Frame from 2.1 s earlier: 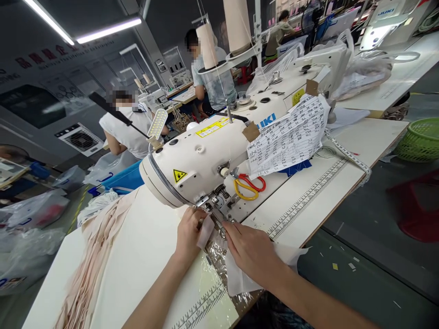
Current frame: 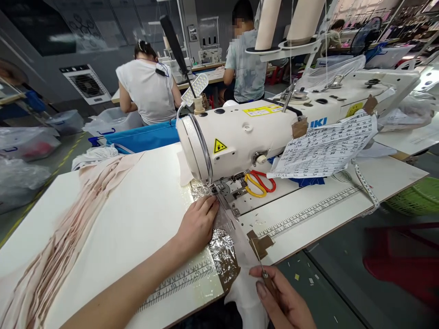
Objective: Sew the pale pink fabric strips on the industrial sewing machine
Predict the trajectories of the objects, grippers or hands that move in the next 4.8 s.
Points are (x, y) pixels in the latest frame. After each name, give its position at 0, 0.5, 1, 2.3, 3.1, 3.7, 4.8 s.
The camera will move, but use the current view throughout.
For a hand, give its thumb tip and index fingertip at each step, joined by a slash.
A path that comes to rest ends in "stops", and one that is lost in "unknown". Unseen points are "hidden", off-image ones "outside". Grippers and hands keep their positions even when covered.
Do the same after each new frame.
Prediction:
pale pink fabric piece: (244, 270) (238, 264) (230, 259) (219, 253) (213, 245) (224, 240) (219, 234)
wooden-handled awl: hidden (261, 257) (252, 248) (237, 229) (194, 292) (241, 225) (226, 211)
narrow pale pink elastic band: hidden (236, 225) (235, 223) (227, 210) (252, 246) (230, 213) (223, 203)
left hand: (210, 214)/(219, 203) (206, 209)/(222, 204) (209, 208)/(221, 204) (209, 210)/(215, 198) (219, 197)/(216, 200) (213, 197)/(215, 201) (213, 196)/(214, 199)

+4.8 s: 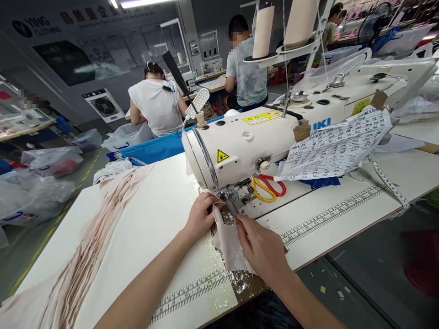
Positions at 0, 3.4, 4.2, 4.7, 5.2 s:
pale pink fabric piece: (230, 242) (245, 261) (241, 252) (232, 243) (222, 227)
wooden-handled awl: (235, 218) (276, 278) (261, 258) (249, 245) (249, 248)
narrow pale pink elastic band: (232, 209) (252, 242) (247, 236) (241, 228) (241, 230)
left hand: (221, 203)/(222, 206) (226, 228)/(228, 208) (230, 237)/(232, 215) (219, 221)/(223, 206) (233, 232)/(233, 216)
right hand: (242, 224)/(236, 217) (273, 285)/(259, 262) (261, 265)/(248, 249) (251, 250)/(239, 239) (251, 254)/(239, 243)

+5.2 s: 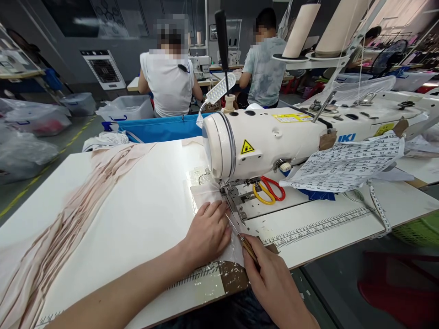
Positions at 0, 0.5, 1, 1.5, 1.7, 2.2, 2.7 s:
pale pink fabric piece: (221, 219) (210, 201) (206, 192) (204, 182) (203, 178) (200, 172) (199, 170)
wooden-handled awl: (246, 244) (265, 244) (266, 244) (268, 245) (272, 246) (249, 243) hidden
narrow pale pink elastic band: (239, 226) (250, 248) (250, 250) (251, 251) (251, 253) (238, 228) (230, 214)
left hand: (231, 226)/(232, 211) (232, 229)/(232, 211) (229, 231)/(232, 211) (230, 231)/(232, 211) (229, 229)/(231, 209) (224, 218)/(224, 204) (217, 214)/(225, 204)
right hand: (248, 250)/(236, 237) (261, 248)/(254, 238) (261, 248)/(254, 238) (263, 249)/(256, 238) (265, 250)/(260, 236) (244, 243)/(236, 234) (228, 230)/(222, 222)

